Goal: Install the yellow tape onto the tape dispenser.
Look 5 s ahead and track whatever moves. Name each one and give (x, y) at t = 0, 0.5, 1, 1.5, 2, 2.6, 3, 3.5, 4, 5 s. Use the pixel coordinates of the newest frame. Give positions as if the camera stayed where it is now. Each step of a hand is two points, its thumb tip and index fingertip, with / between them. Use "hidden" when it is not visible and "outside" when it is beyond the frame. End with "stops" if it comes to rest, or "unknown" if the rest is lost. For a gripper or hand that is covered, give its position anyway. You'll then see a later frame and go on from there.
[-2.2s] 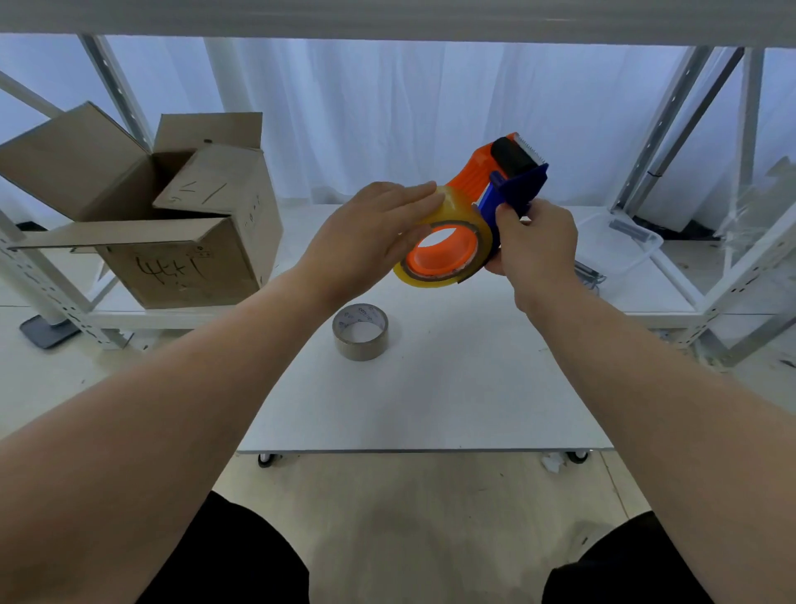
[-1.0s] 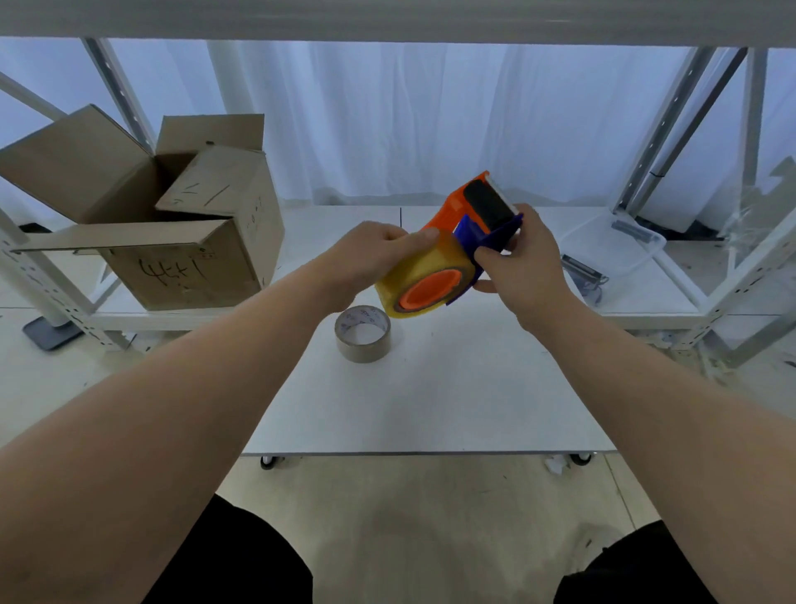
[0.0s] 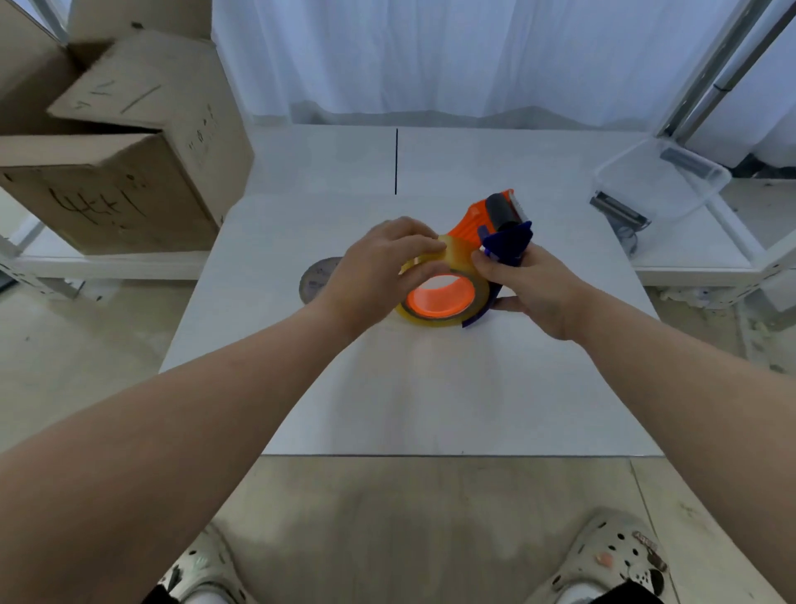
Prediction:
yellow tape roll: (440, 284) (452, 281) (452, 308) (447, 304) (438, 307) (440, 307) (446, 296) (443, 306) (421, 301) (397, 303)
orange and blue tape dispenser: (474, 257) (488, 251) (431, 263) (446, 261) (455, 260) (435, 262) (432, 254) (443, 257) (458, 270) (440, 282)
left hand: (448, 264)/(440, 250) (477, 275)/(449, 229) (424, 241)/(409, 176) (455, 252)/(439, 286) (446, 273)/(454, 282) (424, 254)/(418, 271) (438, 259)/(422, 271) (438, 254)/(417, 267) (419, 289)/(446, 250) (359, 291)/(360, 276)
right hand: (470, 259)/(471, 242) (478, 258)/(478, 285) (449, 277)/(432, 277) (447, 317)/(437, 299) (458, 270)/(451, 289) (439, 266)/(445, 278) (449, 278)/(449, 274) (454, 256)/(452, 273) (444, 268)/(481, 241) (420, 307)/(435, 261)

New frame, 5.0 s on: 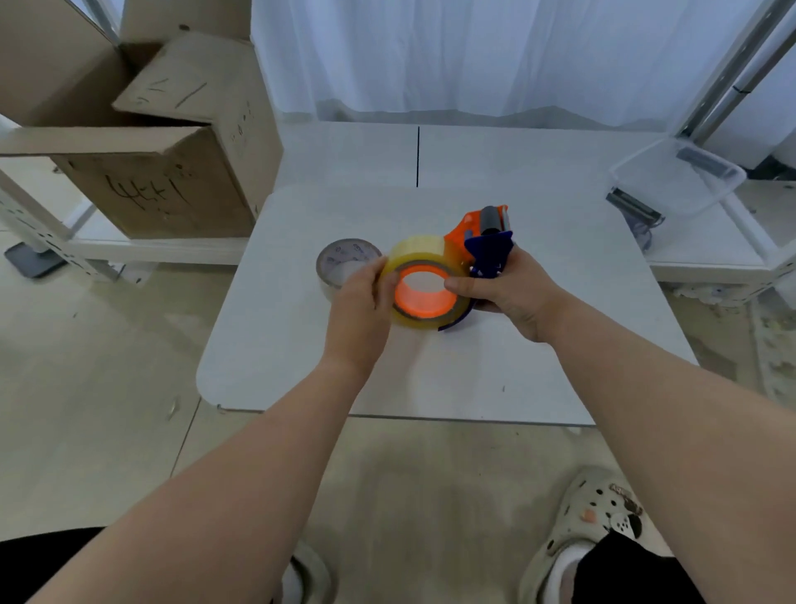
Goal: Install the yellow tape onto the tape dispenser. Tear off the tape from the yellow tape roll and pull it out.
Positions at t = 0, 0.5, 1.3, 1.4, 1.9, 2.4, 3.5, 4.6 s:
yellow tape roll: (425, 283) (445, 288) (454, 286) (455, 285) (452, 292) (465, 287) (469, 309) (452, 270)
orange and blue tape dispenser: (465, 264) (485, 273) (493, 271) (492, 270) (489, 273) (498, 268) (499, 279) (511, 316)
left hand: (392, 270)/(392, 258) (427, 272)/(412, 243) (437, 274)/(425, 246) (447, 273)/(444, 235) (422, 270)/(418, 249) (457, 262)/(452, 239) (451, 277)/(453, 265) (423, 220)/(422, 208)
right hand: (447, 287)/(461, 246) (466, 297)/(478, 257) (472, 296)/(486, 256) (470, 294)/(486, 254) (471, 290)/(491, 249) (479, 291)/(499, 240) (507, 231)/(504, 265) (458, 203)/(450, 239)

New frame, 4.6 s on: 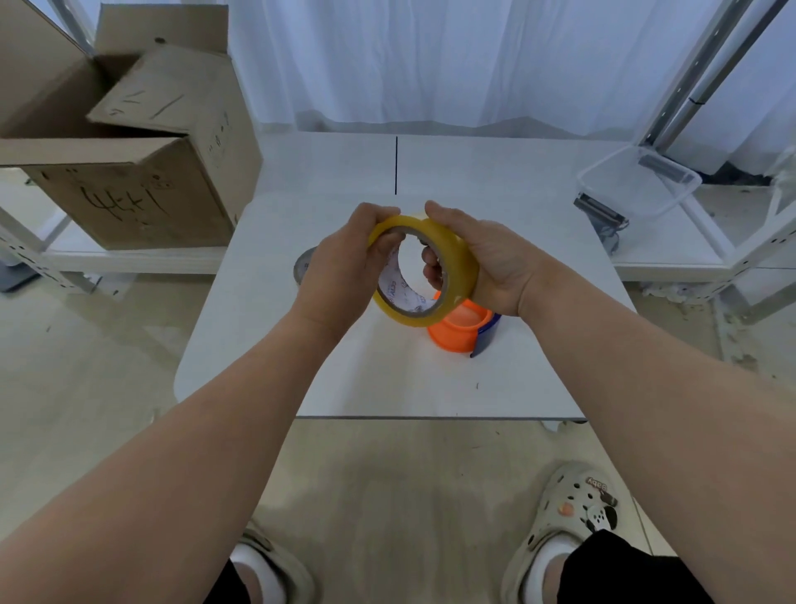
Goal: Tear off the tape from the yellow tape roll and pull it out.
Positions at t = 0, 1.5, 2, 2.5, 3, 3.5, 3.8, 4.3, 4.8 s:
yellow tape roll: (422, 270) (414, 207) (433, 240) (432, 234) (432, 209) (435, 172) (438, 232) (402, 217) (411, 218)
left hand: (392, 224)/(392, 212) (383, 203)/(379, 225) (411, 202)/(406, 178) (396, 201)/(377, 214) (392, 213)/(399, 233) (409, 206)/(406, 231) (452, 169)/(439, 210) (396, 133)/(395, 153) (401, 123)/(395, 178)
right hand: (425, 207)/(418, 241) (442, 166)/(423, 181) (427, 197)/(420, 211) (439, 184)/(434, 195) (456, 160)/(438, 172) (459, 148)/(443, 150) (437, 199)/(425, 217) (433, 195)/(423, 215) (439, 184)/(440, 207)

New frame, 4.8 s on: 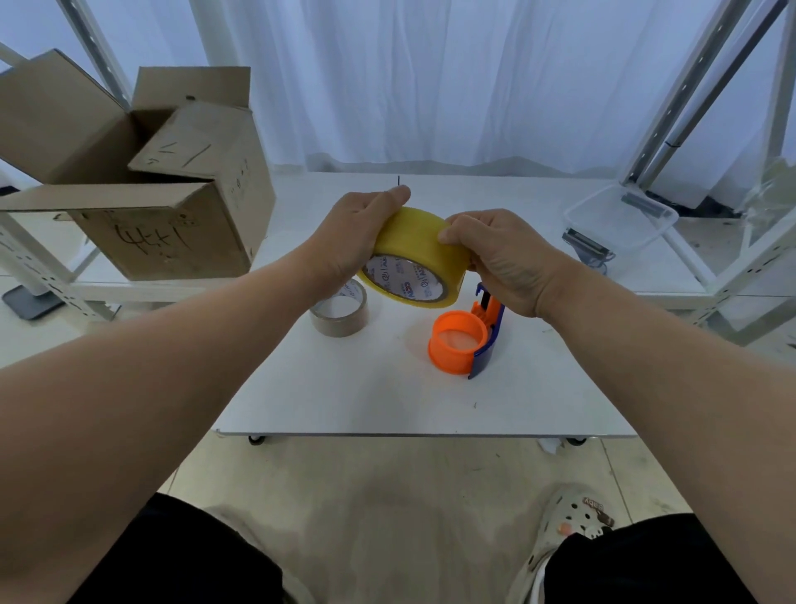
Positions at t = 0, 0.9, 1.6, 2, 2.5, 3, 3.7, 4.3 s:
yellow tape roll: (413, 257) (415, 258) (412, 259) (410, 262) (411, 266) (409, 264) (405, 286) (404, 284)
left hand: (405, 180)/(400, 224) (435, 228)/(432, 243) (433, 249)/(431, 254) (432, 250)/(432, 254) (433, 253)/(431, 257) (431, 248)/(429, 250) (430, 271)/(428, 272) (422, 259)/(425, 262)
right hand: (437, 228)/(437, 248) (409, 263)/(433, 210) (413, 267)/(430, 233) (412, 270)/(436, 222) (412, 269)/(438, 218) (405, 266)/(425, 201) (438, 248)/(435, 248) (438, 248)/(438, 257)

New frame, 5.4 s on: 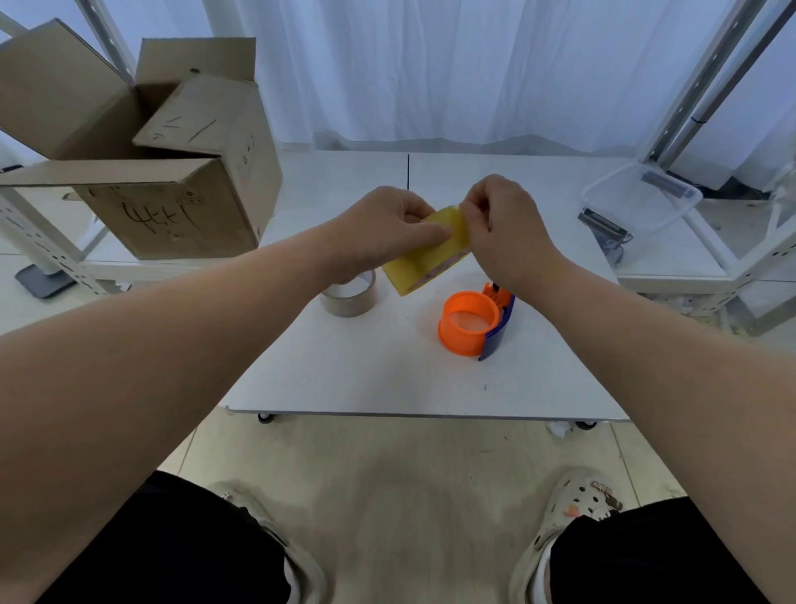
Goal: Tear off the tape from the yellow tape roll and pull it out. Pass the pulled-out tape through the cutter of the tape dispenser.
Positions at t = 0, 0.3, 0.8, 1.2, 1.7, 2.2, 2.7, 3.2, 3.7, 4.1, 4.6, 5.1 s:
yellow tape roll: (425, 250) (422, 247) (425, 297) (420, 290) (414, 305) (405, 323) (403, 306) (426, 299) (429, 272) (422, 260) (413, 274) (423, 270)
orange and blue tape dispenser: (478, 316) (478, 316) (478, 316) (485, 310) (486, 311) (453, 317) (465, 321) (465, 307) (500, 203) (465, 211) (467, 240) (473, 235)
left hand: (449, 225)/(445, 227) (456, 218)/(432, 221) (456, 239)/(457, 239) (435, 227)/(432, 231) (445, 246)/(435, 245) (447, 297)/(437, 290) (454, 319)/(452, 312) (453, 264)/(446, 263) (435, 188)/(441, 205) (421, 176)/(432, 188) (417, 194)/(424, 209) (415, 189)/(422, 206)
right hand: (469, 198)/(468, 203) (484, 199)/(473, 201) (477, 209)/(472, 210) (487, 319)/(501, 321) (507, 319)/(503, 321) (473, 319)/(473, 335) (468, 311)/(472, 312) (450, 285)/(468, 291) (490, 194)/(523, 190) (456, 189)/(473, 186) (454, 219)/(471, 200) (460, 234)/(481, 219)

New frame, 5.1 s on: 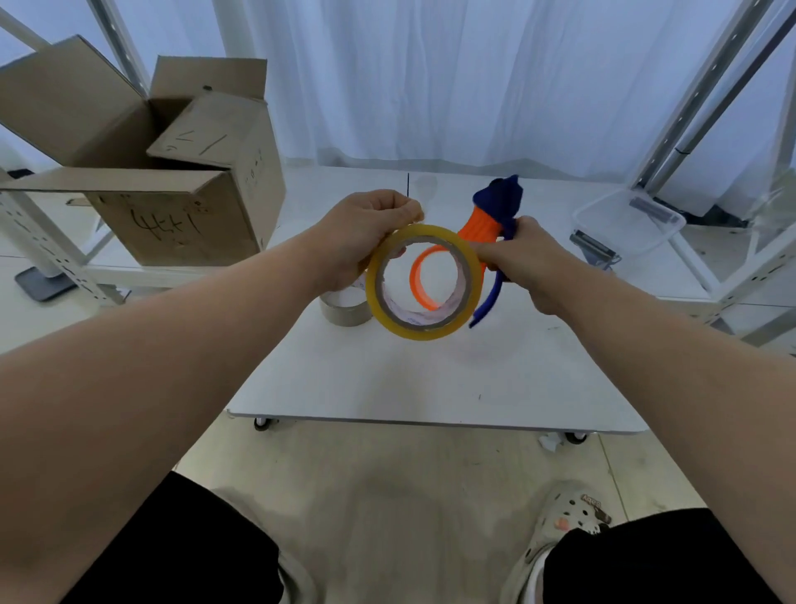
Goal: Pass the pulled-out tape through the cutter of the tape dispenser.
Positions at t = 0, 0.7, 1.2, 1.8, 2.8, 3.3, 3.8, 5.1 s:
yellow tape roll: (424, 281) (416, 269) (422, 274) (434, 295) (445, 307) (447, 318) (422, 332) (441, 339)
orange and blue tape dispenser: (471, 250) (457, 246) (458, 248) (452, 271) (457, 284) (464, 292) (434, 301) (469, 307)
left hand: (418, 207)/(425, 223) (411, 191)/(416, 205) (412, 186)/(415, 223) (416, 258)/(398, 256) (417, 242)/(404, 248) (413, 221)/(411, 221) (430, 241)/(415, 259) (474, 325)/(450, 281)
right hand: (458, 249)/(478, 237) (458, 210)/(450, 227) (431, 273)/(457, 206) (437, 298)/(454, 229) (443, 311)/(460, 244) (450, 315)/(453, 255) (445, 309)/(430, 234) (470, 249)/(475, 256)

